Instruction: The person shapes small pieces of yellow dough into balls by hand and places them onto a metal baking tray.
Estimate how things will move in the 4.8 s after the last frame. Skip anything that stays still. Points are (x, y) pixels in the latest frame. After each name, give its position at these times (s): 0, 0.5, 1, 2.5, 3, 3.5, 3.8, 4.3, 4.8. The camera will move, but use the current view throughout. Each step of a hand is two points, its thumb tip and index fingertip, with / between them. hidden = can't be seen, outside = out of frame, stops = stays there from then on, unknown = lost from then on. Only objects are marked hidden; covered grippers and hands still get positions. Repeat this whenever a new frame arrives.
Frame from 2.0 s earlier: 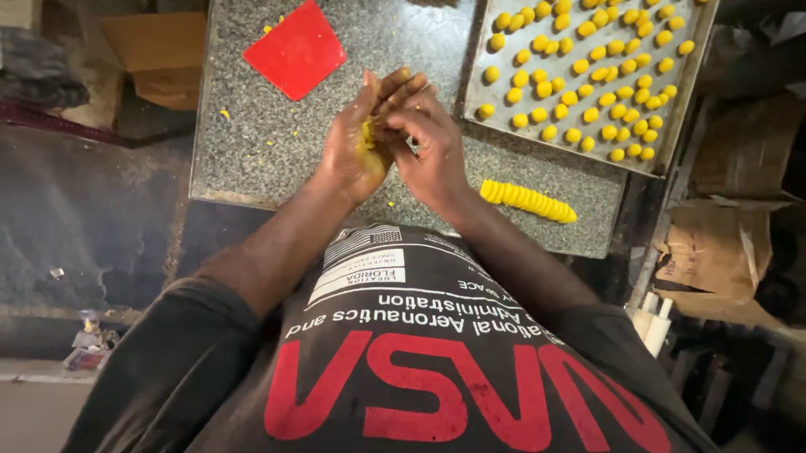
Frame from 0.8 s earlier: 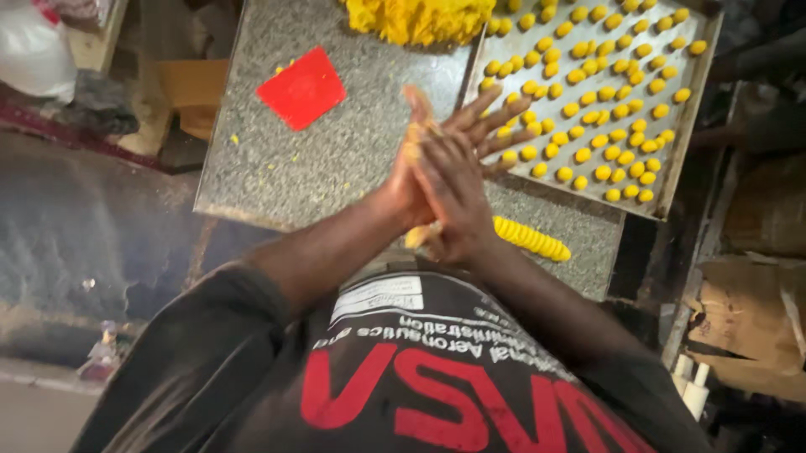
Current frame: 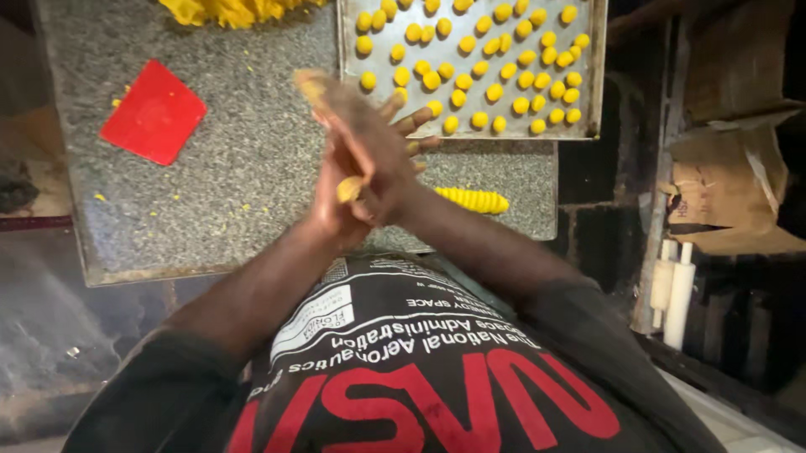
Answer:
yellow dough piece: (401, 216) (401, 216) (386, 213) hidden (267, 198) (232, 200) (241, 218) (274, 206) (313, 192)
left hand: (305, 135)/(359, 84) (332, 126)/(350, 134) (397, 234)/(399, 198) (285, 131)/(371, 98) (264, 140)/(323, 132) (239, 144)/(299, 131) (281, 129)/(330, 109) (284, 155)/(355, 96) (305, 138)/(378, 103)
right hand: (345, 176)/(328, 106) (452, 40)/(407, 55) outside (327, 232)/(296, 153) (359, 24)/(368, 15) (362, 17)/(373, 15) (318, 179)/(315, 171) (305, 191)/(286, 139) (317, 195)/(315, 107)

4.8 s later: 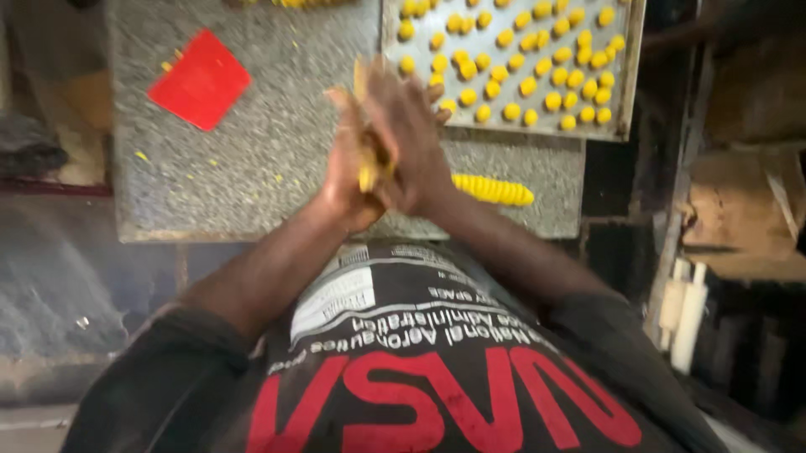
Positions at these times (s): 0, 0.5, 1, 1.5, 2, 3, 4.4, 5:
yellow dough piece: (370, 144) (390, 140) hidden hidden hidden hidden hidden hidden
yellow dough piece: (458, 178) (458, 178) (458, 178) (419, 194) (383, 168) hidden hidden hidden
left hand: (346, 102)/(415, 76) (326, 69)/(408, 58) (431, 175)/(426, 159) (417, 221)/(425, 187) (380, 123)/(432, 125) (327, 111)/(406, 90) (323, 96)/(347, 115) (320, 130)/(338, 150)
right hand: (357, 156)/(360, 70) (399, 149)/(388, 78) unknown

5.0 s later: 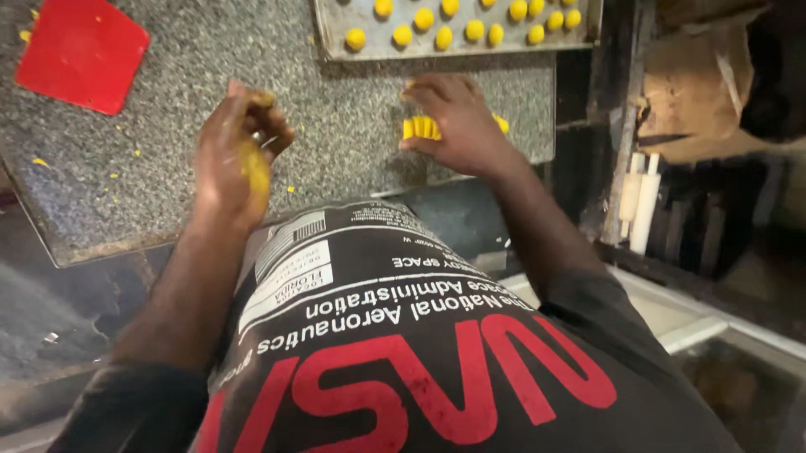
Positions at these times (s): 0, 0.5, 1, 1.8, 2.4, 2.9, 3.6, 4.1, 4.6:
yellow dough piece: (409, 128) (321, 133) hidden hidden hidden hidden hidden hidden hidden
yellow dough piece: hidden (422, 143) (422, 143) (422, 143) (422, 143) (422, 143) (412, 143) (256, 167) hidden
left hand: (230, 87)/(261, 110) (294, 58)/(365, 64) (204, 86)/(280, 11) (196, 58)/outside (207, 44)/outside (241, 27)/(288, 41) (184, 93)/(222, 113) (264, 65)/(344, 69) (242, 79)/(318, 9)
right hand: (407, 142)/(411, 99) (353, 118)/(349, 98) (251, 138)/(212, 25) (289, 225)/(221, 113) (301, 161)/(263, 53) unknown

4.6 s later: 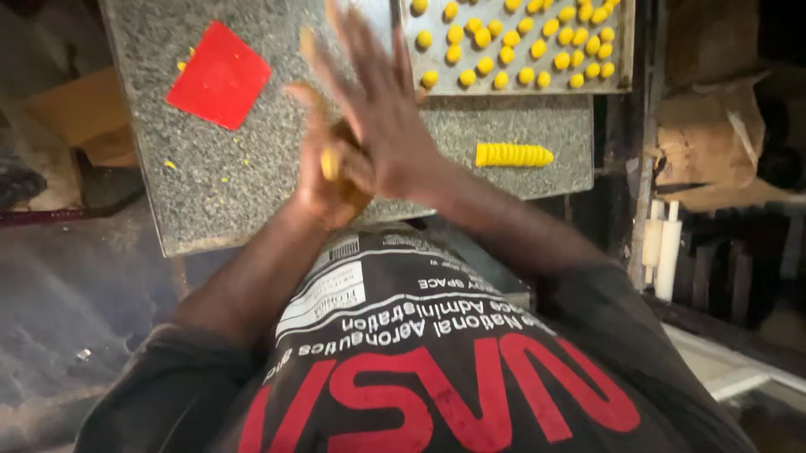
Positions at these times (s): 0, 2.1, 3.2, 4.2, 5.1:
yellow dough piece: (481, 155) (481, 155) (382, 129) hidden (449, 122)
left hand: (303, 102)/(364, 49) (219, 104)/(248, 120) (314, 105)/(348, 110) (338, 103)/(379, 45) (304, 55)/(410, 30)
right hand: (322, 182)/(295, 71) outside (394, 137)/(392, 119) (318, 203)/(293, 115) (368, 179)/(363, 83)

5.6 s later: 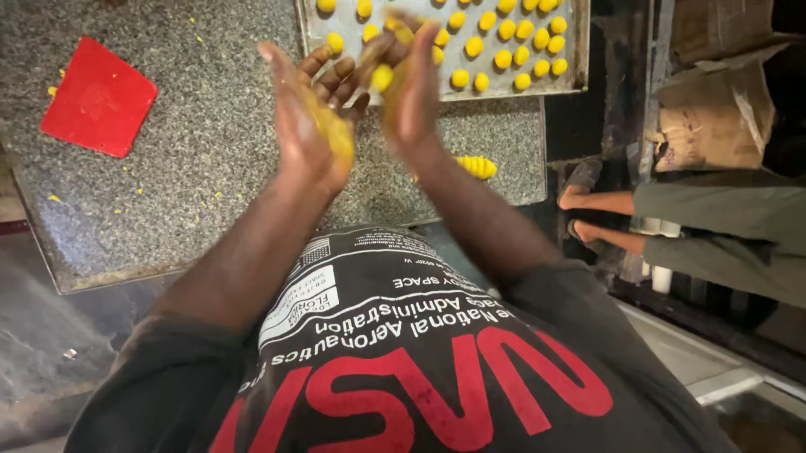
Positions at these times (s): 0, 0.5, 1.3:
yellow dough piece: hidden (423, 160) (344, 146)
left hand: (263, 47)/(329, 46) (178, 114)/(220, 126) (312, 102)/(370, 80)
right hand: (435, 29)/(388, 42) (437, 83)/(444, 70) (309, 149)/(307, 85)

